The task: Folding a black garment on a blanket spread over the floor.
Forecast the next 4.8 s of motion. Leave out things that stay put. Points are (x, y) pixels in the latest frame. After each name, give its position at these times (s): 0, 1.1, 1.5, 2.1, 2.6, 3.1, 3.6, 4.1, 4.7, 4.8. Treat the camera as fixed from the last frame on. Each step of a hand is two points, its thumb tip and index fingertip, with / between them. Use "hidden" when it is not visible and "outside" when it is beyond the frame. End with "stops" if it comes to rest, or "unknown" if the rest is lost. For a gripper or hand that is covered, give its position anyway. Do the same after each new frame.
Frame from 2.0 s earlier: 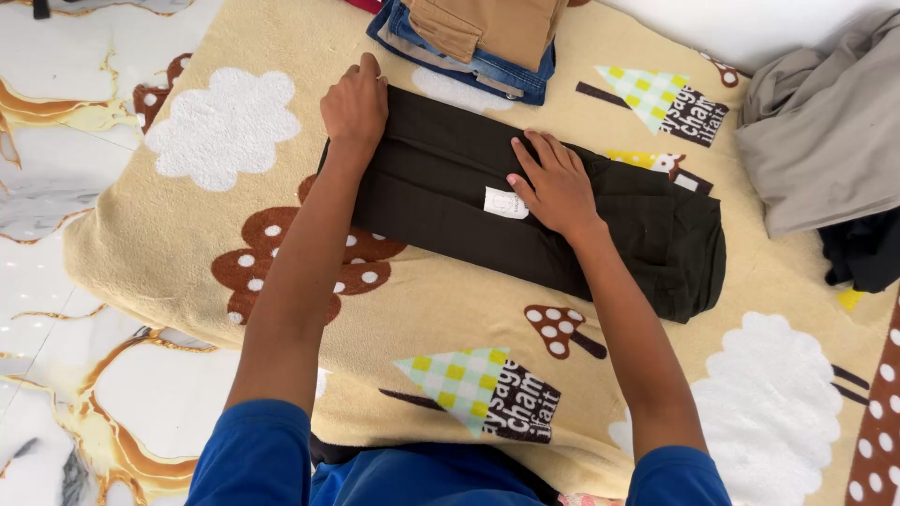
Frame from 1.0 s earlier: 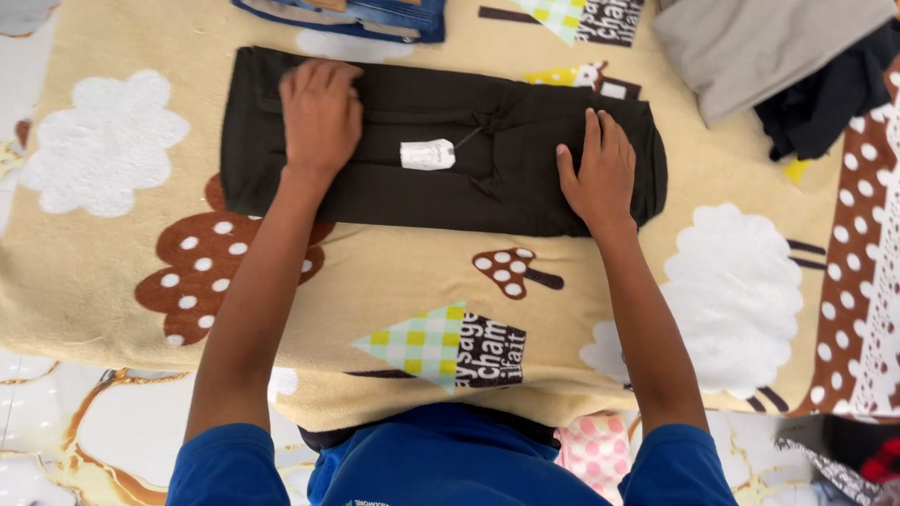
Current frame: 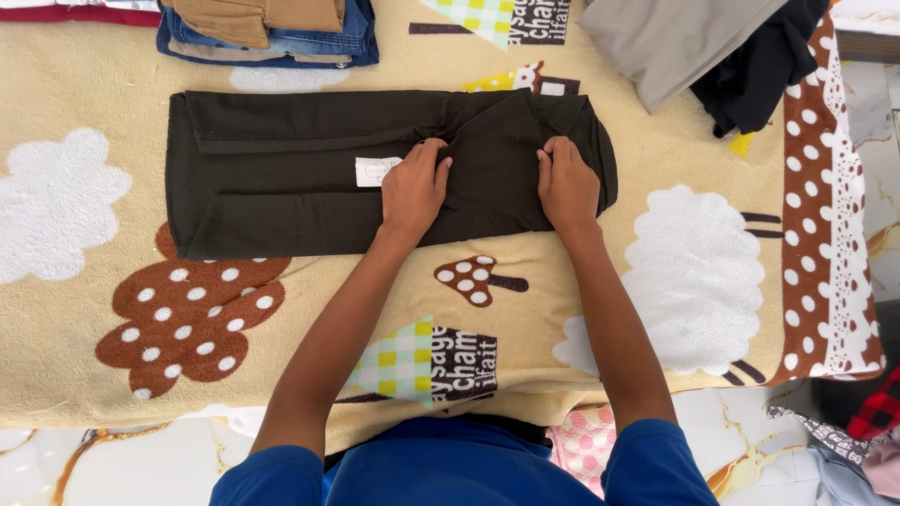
left hand: (448, 160)/(440, 146) (439, 216)/(449, 210) (442, 215)/(446, 205) (451, 193)/(451, 180) (450, 183)/(446, 178) (475, 210)/(475, 177) (461, 227)/(441, 172) (418, 201)/(400, 195) (325, 192)/(289, 207) (302, 196)/(264, 210)
right hand: (542, 152)/(549, 151) (558, 203)/(552, 202) (546, 212)/(547, 203) (536, 200)/(553, 181) (545, 179)/(551, 175) (515, 187)/(525, 167) (475, 219)/(485, 177) stops

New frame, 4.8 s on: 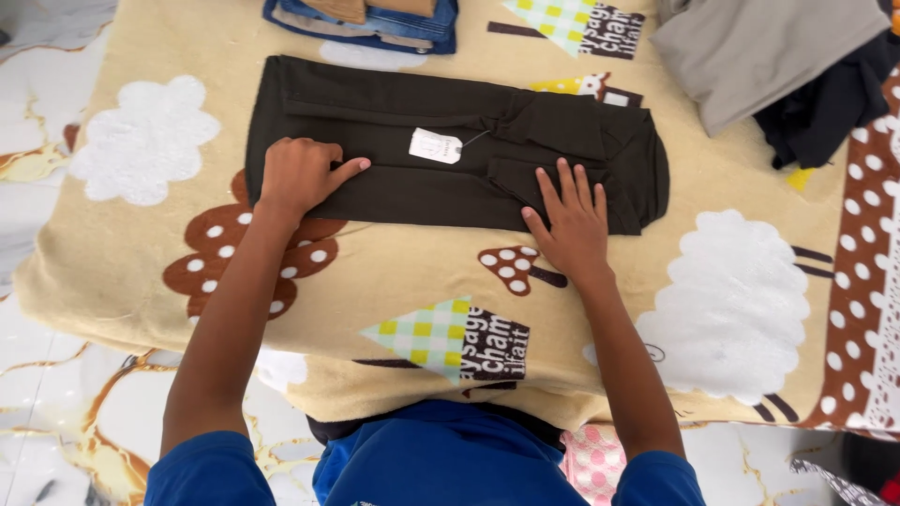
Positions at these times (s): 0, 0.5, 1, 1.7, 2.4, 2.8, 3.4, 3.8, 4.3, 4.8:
left hand: (365, 167)/(328, 175) (298, 151)/(278, 166) (292, 152)/(271, 154) (417, 171)/(408, 127) (452, 201)/(413, 127) (344, 156)/(311, 111) (295, 123)/(271, 106) (317, 106)/(282, 75) (311, 116)/(272, 115) (300, 107)/(278, 124)
right hand: (527, 209)/(542, 170) (528, 210)/(542, 173) (528, 205)/(541, 167) (528, 208)/(542, 171) (526, 210)/(541, 173) (525, 211)/(539, 174) (526, 206)/(556, 163) (415, 158)/(435, 105) (318, 154)/(339, 105) (318, 156)/(337, 108)

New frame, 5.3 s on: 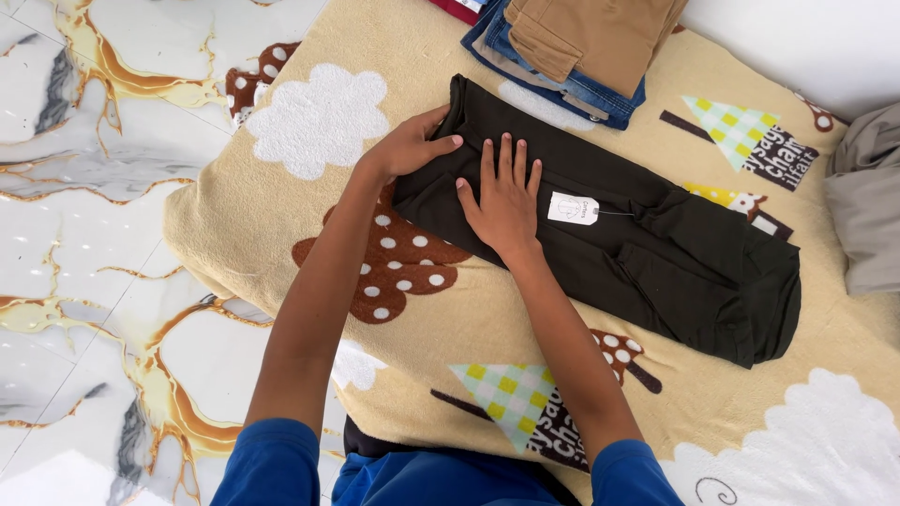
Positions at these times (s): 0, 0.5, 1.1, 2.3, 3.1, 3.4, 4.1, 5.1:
black garment with white tag: (593, 225) (594, 225) (631, 244) (659, 248) (660, 247) (657, 248) (653, 247) (648, 241)
left hand: (462, 142)/(463, 105) (460, 126)/(456, 101) (510, 163)/(542, 110) (584, 231)/(615, 188) (566, 187)/(585, 164) (569, 214)/(558, 158) (536, 194)/(529, 175) (532, 190)/(514, 197)
right hand: (463, 182)/(490, 142) (467, 178)/(488, 135) (565, 172)/(550, 135) (626, 227)/(597, 217) (588, 223)/(621, 191) (577, 227)/(616, 195) (578, 227)/(615, 195) (561, 123)/(569, 126)

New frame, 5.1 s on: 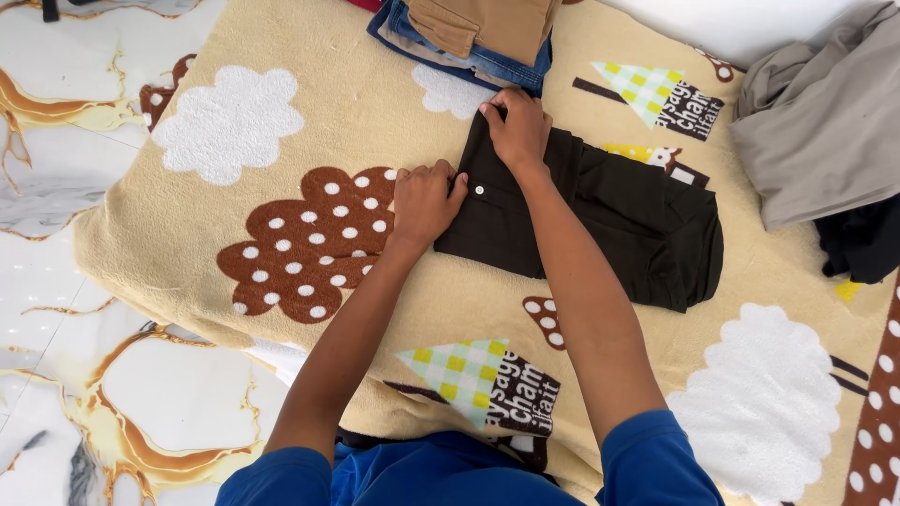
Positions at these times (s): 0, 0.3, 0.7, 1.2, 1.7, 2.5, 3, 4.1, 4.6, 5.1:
left hand: (463, 176)/(447, 185) (463, 172)/(448, 180) (487, 193)/(480, 151) (495, 214)/(477, 155) (497, 216)/(462, 148) (491, 250)/(481, 194) (487, 308)/(490, 273) (537, 234)/(543, 208) (555, 221)/(548, 197) (423, 148)/(441, 127)
right hand: (482, 107)/(491, 110) (488, 111)/(494, 100) (485, 182)/(483, 144) (494, 164)/(517, 116) (481, 141)/(491, 101) (498, 197)/(510, 158) (506, 199)/(516, 169) (562, 229)/(579, 203) (589, 205)/(577, 182) (474, 202)/(480, 167)

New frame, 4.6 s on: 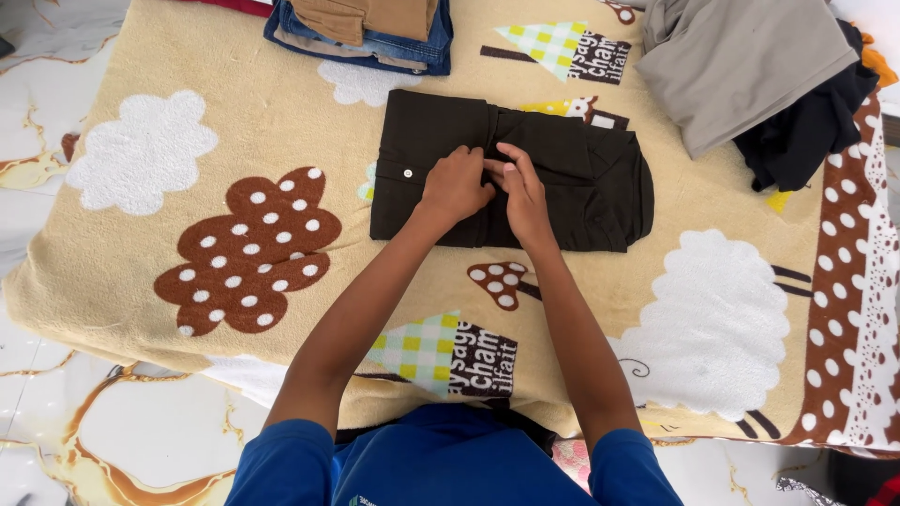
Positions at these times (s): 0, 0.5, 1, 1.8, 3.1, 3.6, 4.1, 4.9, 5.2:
black garment with white tag: (512, 173) (495, 179) (447, 174) stops
left hand: (487, 188)/(476, 167) (333, 139)/(349, 115) (246, 156)/(248, 141) (392, 149)/(397, 131) (328, 157)/(335, 145) (300, 157)/(314, 147) (276, 114)/(259, 103) (277, 102)/(258, 78) (278, 99)/(264, 78)
right hand: (509, 164)/(495, 145) (395, 182)/(394, 147) (334, 192)/(346, 143) (529, 168)/(535, 135) (559, 192)/(539, 159) (560, 195)/(540, 162) (528, 161)/(544, 131) (381, 170)/(385, 124) (381, 167)/(385, 132)

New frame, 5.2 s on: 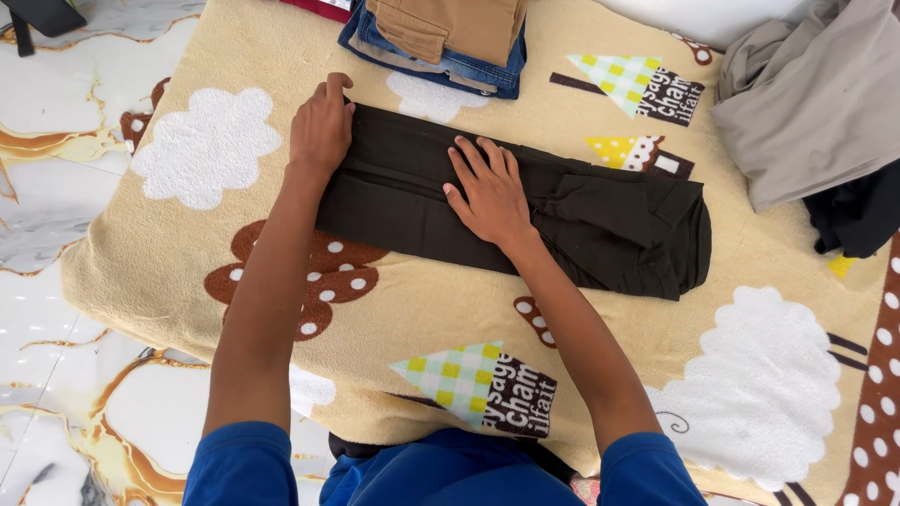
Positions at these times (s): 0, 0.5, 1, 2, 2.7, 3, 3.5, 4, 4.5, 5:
left hand: (351, 107)/(341, 85) (355, 105)/(338, 87) (412, 129)/(398, 102) (436, 181)/(387, 118) (546, 199)/(561, 173) (541, 200)/(551, 168) (542, 200)/(553, 169) (542, 199)/(553, 169) (541, 199)/(551, 170) (556, 208)/(551, 178)
right hand: (447, 188)/(455, 151) (449, 187)/(457, 149) (450, 190)/(459, 150) (467, 183)/(490, 145) (563, 192)/(581, 162) (591, 199)/(617, 172) (641, 213)/(670, 181) (667, 217)/(674, 186) (740, 218)/(728, 199) (721, 209)/(710, 200)

